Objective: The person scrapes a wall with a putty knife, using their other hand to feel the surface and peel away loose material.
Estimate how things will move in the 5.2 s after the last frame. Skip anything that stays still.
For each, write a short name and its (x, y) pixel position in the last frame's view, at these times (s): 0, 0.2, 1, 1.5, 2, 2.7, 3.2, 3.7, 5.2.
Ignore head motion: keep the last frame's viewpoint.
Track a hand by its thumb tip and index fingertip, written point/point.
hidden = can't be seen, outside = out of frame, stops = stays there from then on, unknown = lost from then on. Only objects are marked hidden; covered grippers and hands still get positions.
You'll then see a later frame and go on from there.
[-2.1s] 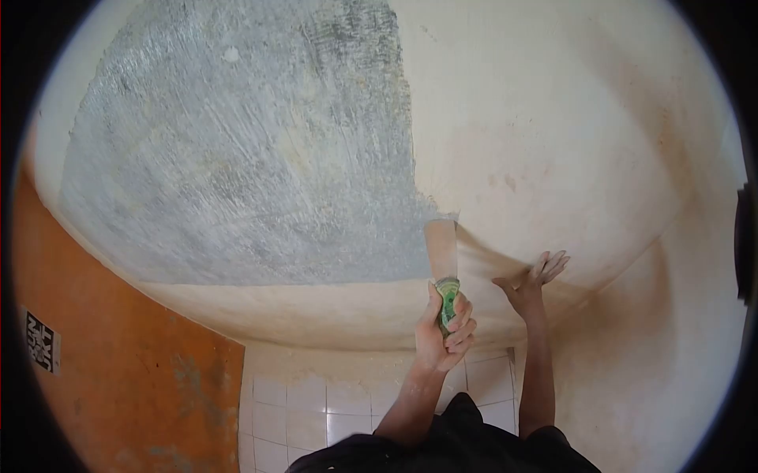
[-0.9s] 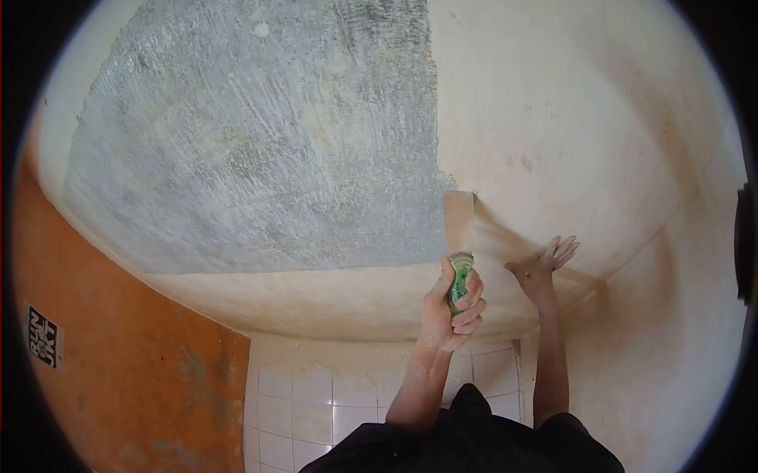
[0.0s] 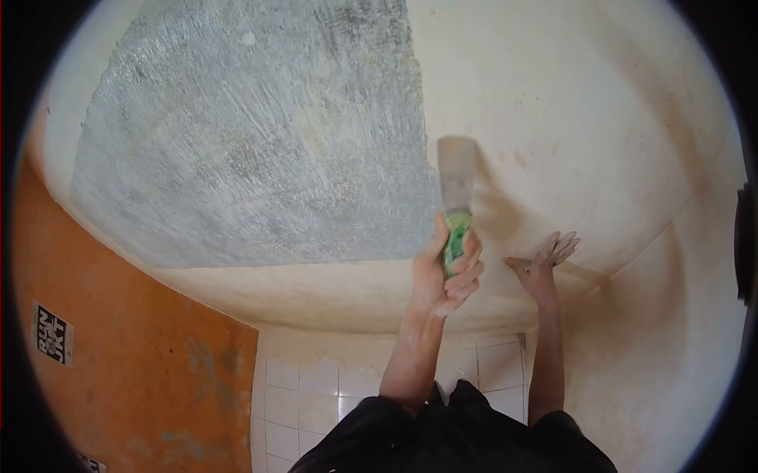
putty knife with green handle: (457, 206) (437, 259) (446, 245) (450, 243) (449, 207) (451, 240) (449, 248) (452, 206) (463, 239)
left hand: (429, 223)/(463, 252) (421, 263)/(452, 282) (427, 255)/(455, 279) (425, 255)/(455, 281) (423, 227)/(460, 255) (424, 253)/(458, 280) (429, 259)/(463, 283) (430, 226)/(470, 254) (439, 254)/(473, 278)

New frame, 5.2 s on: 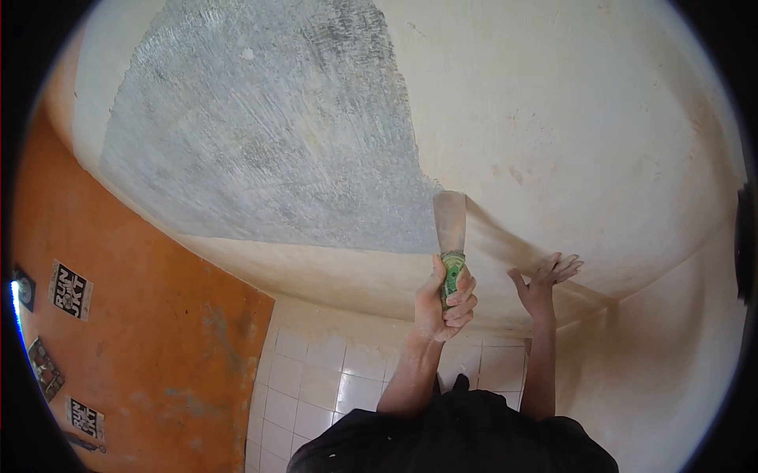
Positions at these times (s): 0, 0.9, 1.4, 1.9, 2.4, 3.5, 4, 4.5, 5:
putty knife with green handle: (452, 247) (444, 255) (445, 254) (446, 249) (442, 240) (439, 245) (437, 243) (442, 244) (440, 199)
left hand: (428, 259)/(455, 287) (424, 261)/(448, 290) (423, 254)/(448, 283) (423, 256)/(451, 285) (418, 250)/(445, 282) (416, 255)/(445, 284) (413, 244)/(443, 275) (416, 253)/(442, 284) (413, 213)/(448, 248)

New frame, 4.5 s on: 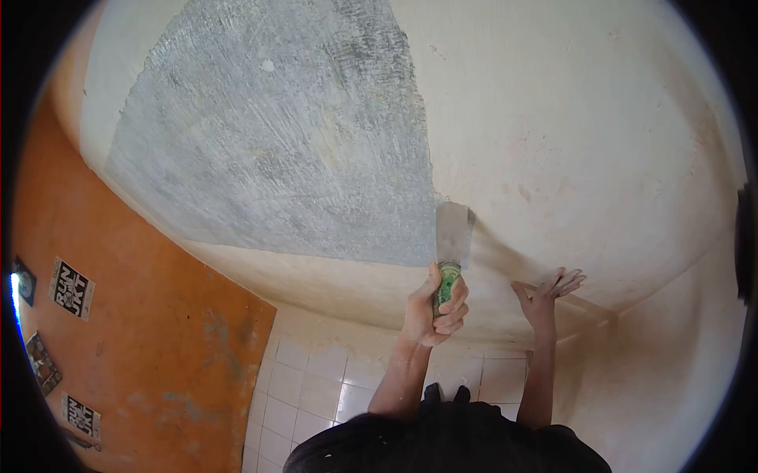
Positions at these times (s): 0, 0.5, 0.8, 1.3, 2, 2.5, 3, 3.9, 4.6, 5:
putty knife with green handle: (450, 259) (450, 215) (449, 250) (447, 259) (440, 272) (448, 259) (458, 262) stops
left hand: (425, 267)/(450, 297) (424, 228)/(458, 263) (426, 254)/(454, 283) (425, 268)/(452, 295) (426, 279)/(446, 300) (431, 273)/(455, 296) (439, 274)/(465, 302) (437, 272)/(467, 298) (441, 276)/(468, 303) (440, 269)/(472, 295)

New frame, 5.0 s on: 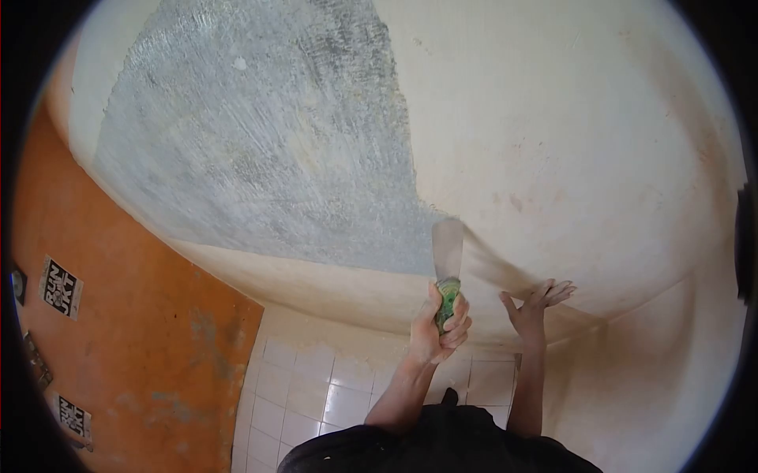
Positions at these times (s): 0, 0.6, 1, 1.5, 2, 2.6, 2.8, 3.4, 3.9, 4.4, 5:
putty knife with green handle: (448, 274) (447, 273) (444, 278) (444, 275) (443, 271) (435, 274) (439, 280) (423, 290) (426, 284) (429, 262) (423, 267)
left hand: (423, 281)/(456, 308) (423, 285)/(455, 314) (422, 283)/(453, 312) (422, 286)/(451, 315) (421, 285)/(447, 317) (414, 279)/(436, 313) (421, 279)/(440, 315) (407, 288)/(420, 323) (407, 280)/(425, 315) (407, 260)/(429, 297) (401, 271)/(426, 305)

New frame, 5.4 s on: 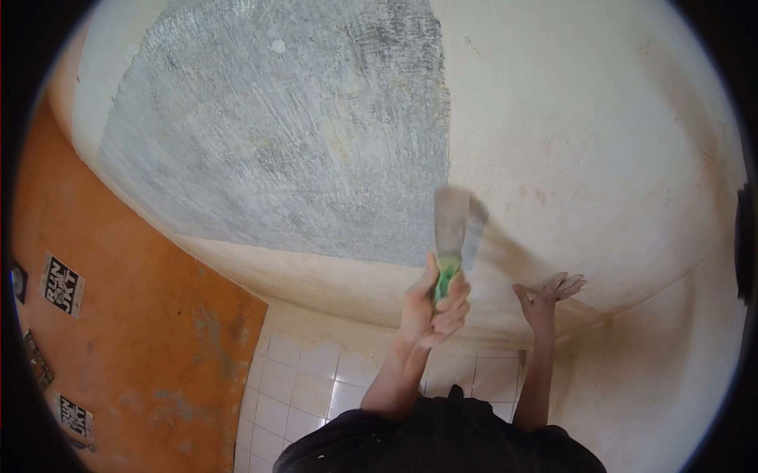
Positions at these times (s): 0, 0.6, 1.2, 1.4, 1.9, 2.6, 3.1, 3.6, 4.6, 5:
putty knife with green handle: (449, 250) (447, 264) (455, 217) (450, 265) (455, 245) (458, 240) (458, 260) (463, 258) (442, 274) (465, 271)
left hand: (425, 251)/(452, 286) (425, 268)/(448, 301) (425, 230)/(454, 271) (427, 264)/(449, 299) (428, 250)/(458, 284) (433, 255)/(460, 288) (435, 265)/(461, 297) (438, 254)/(463, 288) (329, 253)/(340, 242) (307, 237)/(278, 219)
right hand: (516, 287)/(567, 273) (516, 287)/(567, 273) (518, 288)/(567, 272) (525, 291)/(559, 275) (582, 260)/(544, 278) (556, 266)/(534, 281) (553, 266)/(533, 279) (550, 269)/(533, 276) (449, 296)/(431, 298) (471, 288)/(444, 300)

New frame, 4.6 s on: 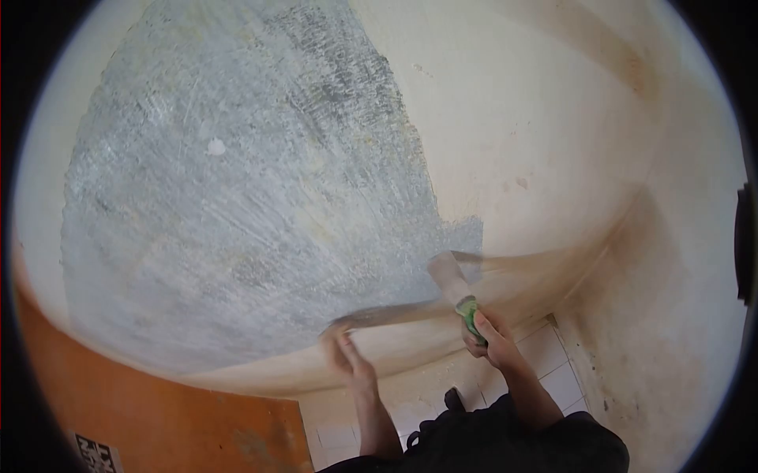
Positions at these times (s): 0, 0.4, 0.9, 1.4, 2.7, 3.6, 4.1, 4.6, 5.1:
putty knife with green handle: (463, 297) (486, 283) (492, 273) (498, 274) (488, 273) (491, 275) (490, 268) (482, 274) (487, 269)
left hand: (348, 334)/(351, 318) (319, 331)/(280, 326) (328, 322)/(282, 328) (330, 318)/(282, 328) (331, 319)/(283, 328) (331, 322)/(285, 328) (323, 328)/(289, 326) (321, 328)/(289, 326) unknown
right hand: (480, 312)/(464, 323) (500, 295)/(481, 318) (511, 286)/(490, 313) (514, 285)/(494, 314) (506, 281)/(487, 312) (507, 279)/(488, 310) (506, 279)/(488, 307) (498, 282)/(482, 312) (503, 282)/(490, 308)

